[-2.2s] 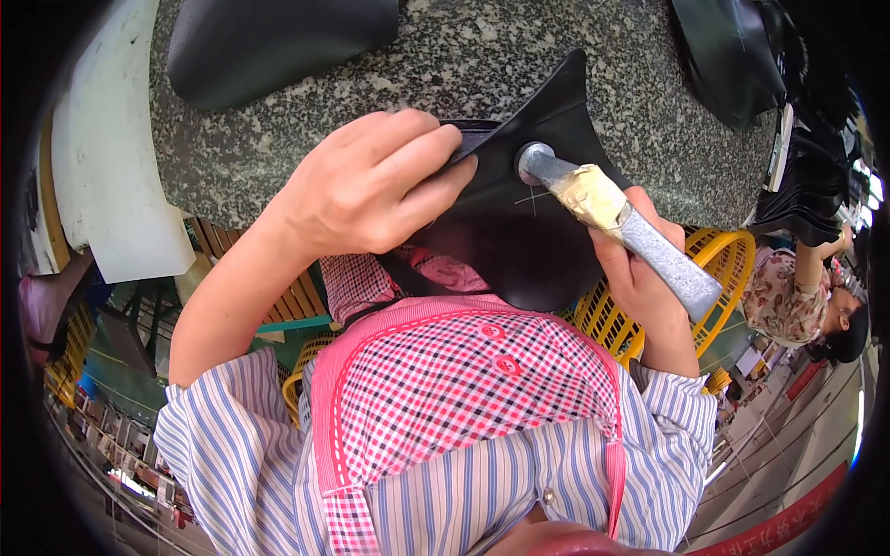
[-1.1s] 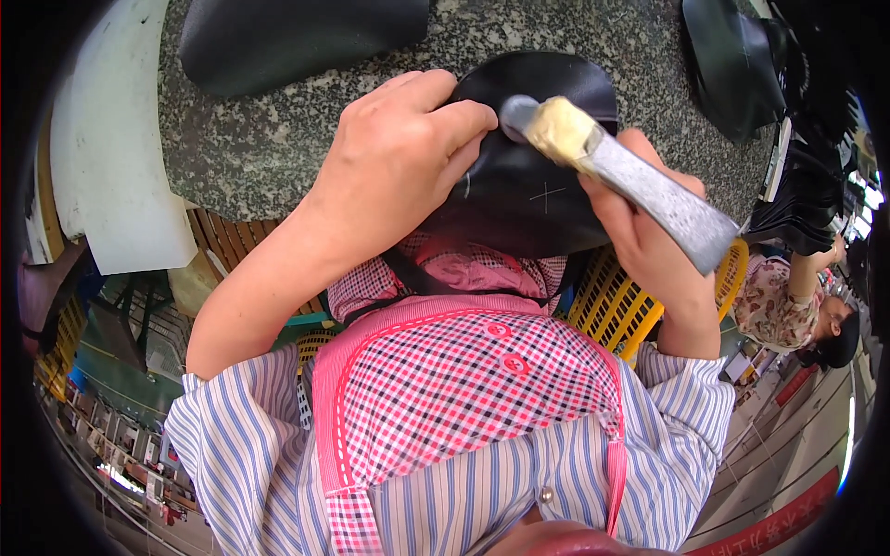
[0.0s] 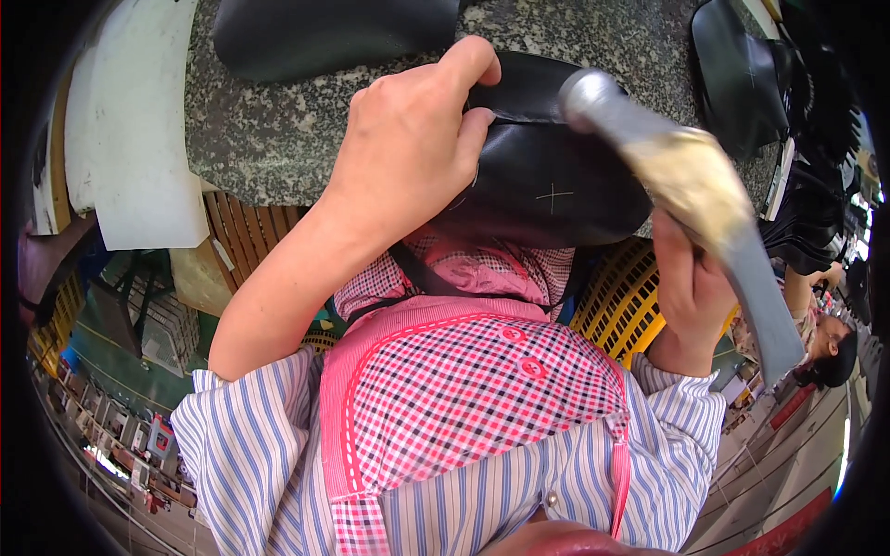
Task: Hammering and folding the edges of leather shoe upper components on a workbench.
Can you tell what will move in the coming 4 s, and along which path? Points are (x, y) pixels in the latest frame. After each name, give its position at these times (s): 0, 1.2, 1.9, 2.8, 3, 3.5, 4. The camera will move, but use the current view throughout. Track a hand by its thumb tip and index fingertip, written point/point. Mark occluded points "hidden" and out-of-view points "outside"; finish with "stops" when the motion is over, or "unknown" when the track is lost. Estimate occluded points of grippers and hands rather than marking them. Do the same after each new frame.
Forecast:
hammer with taped head: (688, 181) (624, 149) (594, 107) (533, 114) (581, 110) (703, 195) (716, 201)
black leather shoe upper: (535, 160) (529, 163) (535, 165) (523, 162) (535, 159) (524, 161) (501, 160)
left hand: (483, 114)/(481, 83) (466, 154)/(465, 123) (462, 149)/(461, 113) (484, 94)/(408, 41) (494, 128)/outside (487, 150)/(509, 115) (493, 160)/(511, 111)
right hand: (641, 205)/(657, 186) (623, 178)/(630, 172) (617, 153)/(625, 142) (568, 152)/(574, 138) (599, 164)/(612, 153) (701, 222)/(715, 219) (582, 171)/(593, 144)

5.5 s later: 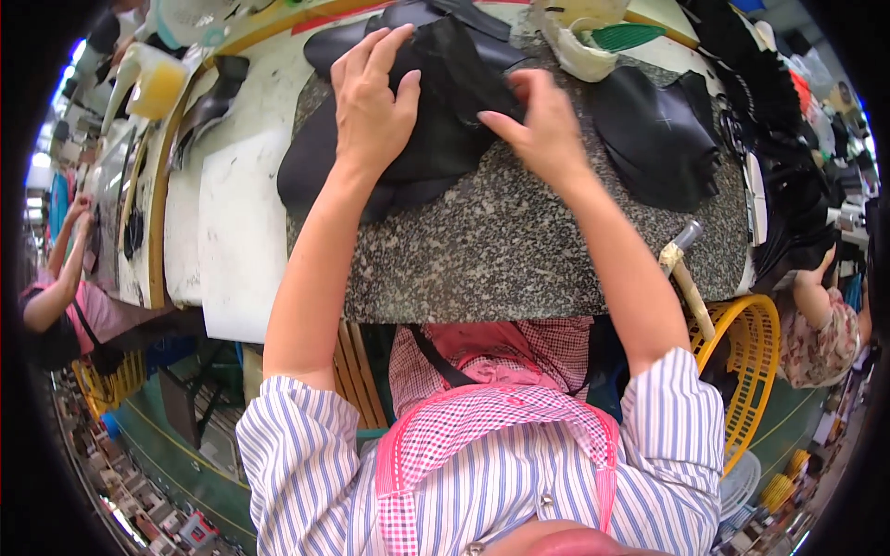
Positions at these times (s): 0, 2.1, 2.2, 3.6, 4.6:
hammer with taped head: (673, 257) (673, 257) (673, 257) (660, 257) (610, 307)
black leather shoe upper: (448, 83) (532, 320) (531, 319) (530, 310) (520, 314)
left hand: (416, 77)/(415, 30) (512, 269)/(534, 245) (518, 285)/(538, 256) (541, 254)/(545, 243) (511, 290)/(520, 280)
right hand: (497, 112)/(509, 90) (571, 250)/(579, 227) (574, 256)/(585, 232) (644, 307)/(643, 289) (606, 340)/(616, 325)

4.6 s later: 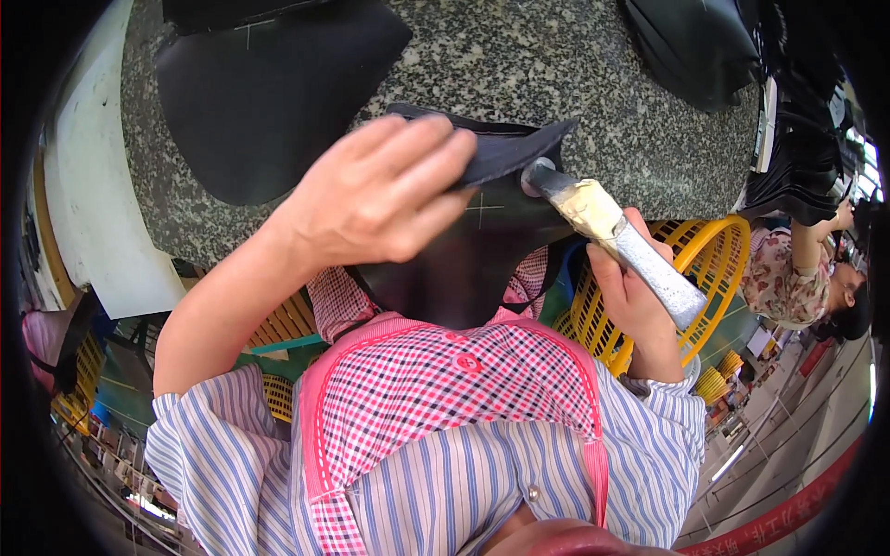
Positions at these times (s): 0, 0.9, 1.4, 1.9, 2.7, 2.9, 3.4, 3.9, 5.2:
hammer with taped head: (591, 210) (694, 129) (577, 196) (594, 171) (541, 199) (540, 190) (580, 120) (652, 136) (556, 140)
black leather shoe upper: (466, 222) (486, 215) (477, 217) (483, 211) (474, 181) (469, 184) (472, 177) (469, 168) (460, 172)
left hand: (450, 183)/(465, 170) (468, 145)/(468, 133) (420, 175)/(456, 152) (435, 177)/(450, 152) (422, 163)/(436, 148) (418, 155)/(422, 143) (417, 142)/(421, 129) (401, 139)/(402, 134) (407, 182)/(393, 142)
right hand: (582, 252)/(597, 236) (606, 196)/(610, 169) (572, 231)/(587, 221) (598, 212)/(600, 200) (556, 223)/(563, 219) (557, 218)/(563, 213) (555, 163)/(562, 145) (563, 180)/(586, 159) (558, 165)/(556, 145)

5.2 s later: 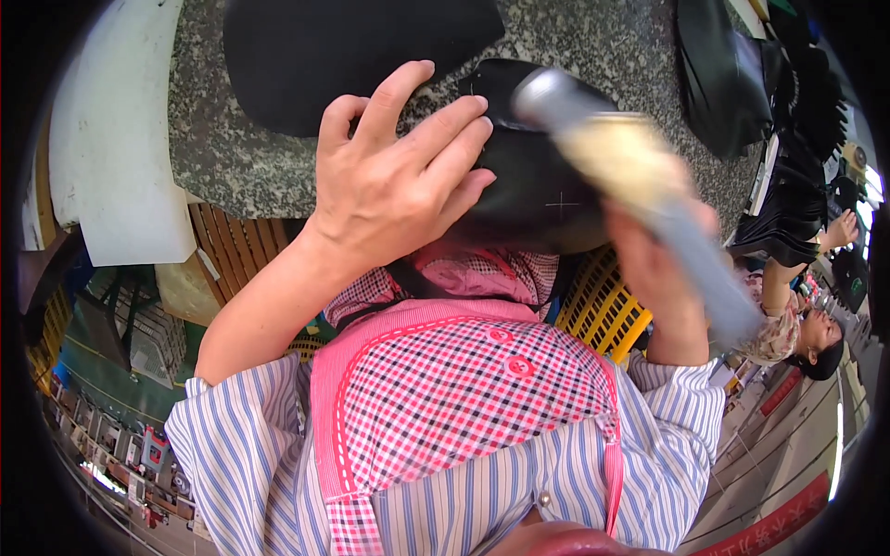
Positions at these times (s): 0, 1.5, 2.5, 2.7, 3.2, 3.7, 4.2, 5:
hammer with taped head: (619, 160) (721, 113) (643, 142) (586, 163) (688, 194) (708, 193) stops
black leather shoe upper: (528, 170) (552, 160) (546, 174) (538, 173) (543, 190) (565, 196) (566, 197) (532, 220)
left hand: (470, 169)/(474, 127) (485, 167)/(514, 103) (507, 231)/(538, 208) (504, 235)/(527, 211) (488, 184)/(542, 154) (548, 182)/(562, 150) (543, 201)/(547, 141) (534, 192)/(526, 191)
right hand: (613, 181)/(613, 164) (682, 167)/(684, 135) (644, 195)/(652, 187) (618, 207)/(627, 197) (682, 224)/(696, 225) (585, 229)/(598, 162) (604, 208)/(600, 195) (599, 209)/(593, 199)

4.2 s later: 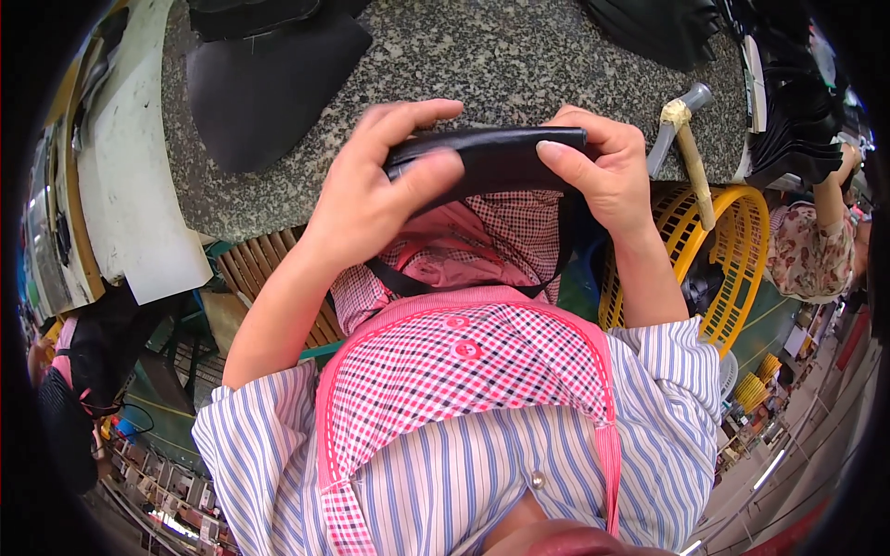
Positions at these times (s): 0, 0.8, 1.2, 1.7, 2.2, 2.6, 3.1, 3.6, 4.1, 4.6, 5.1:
black leather shoe upper: (489, 160) (464, 192) (458, 199) (456, 205) (449, 211) (446, 214) (455, 209) (474, 143) (453, 172) (451, 182) (428, 176)
left hand: (456, 168)/(454, 115) (446, 163)/(450, 166) (442, 159)/(451, 175) (415, 130)/(453, 182) (404, 130)/(460, 169) (398, 142)/(461, 169) (436, 183)/(457, 158) (435, 151)/(429, 132) (438, 151)/(452, 139) (422, 166)/(430, 142) (412, 142)/(411, 132)
right hand: (539, 159)/(534, 148) (537, 163)/(531, 156) (539, 159)/(536, 157) (545, 153)/(540, 161) (542, 155)/(538, 165) (547, 168)/(537, 164) (546, 168)/(538, 155) (552, 153)/(551, 73) (473, 159)/(475, 142) (460, 174)/(458, 161) (455, 178)/(464, 169)

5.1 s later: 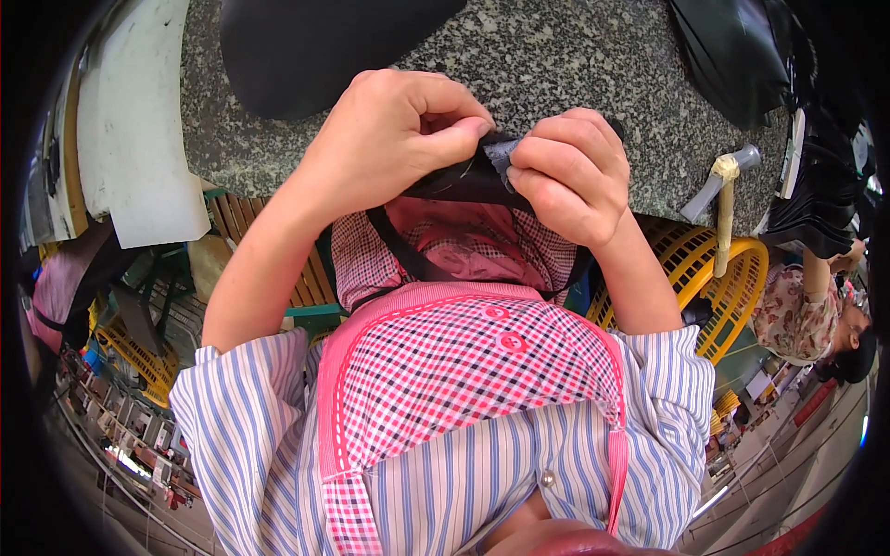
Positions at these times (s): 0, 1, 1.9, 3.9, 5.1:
black leather shoe upper: (489, 172) (487, 179) (502, 181) (541, 158) (551, 159)
left hand: (483, 131)/(479, 118) (478, 139)/(481, 124) (481, 144)/(477, 137) (482, 188)/(504, 163) (484, 127)/(529, 112)
right hand: (516, 181)/(534, 177) (521, 188)/(529, 178) (534, 197)/(538, 192) (542, 107)/(563, 103) (724, 206)/(741, 189)

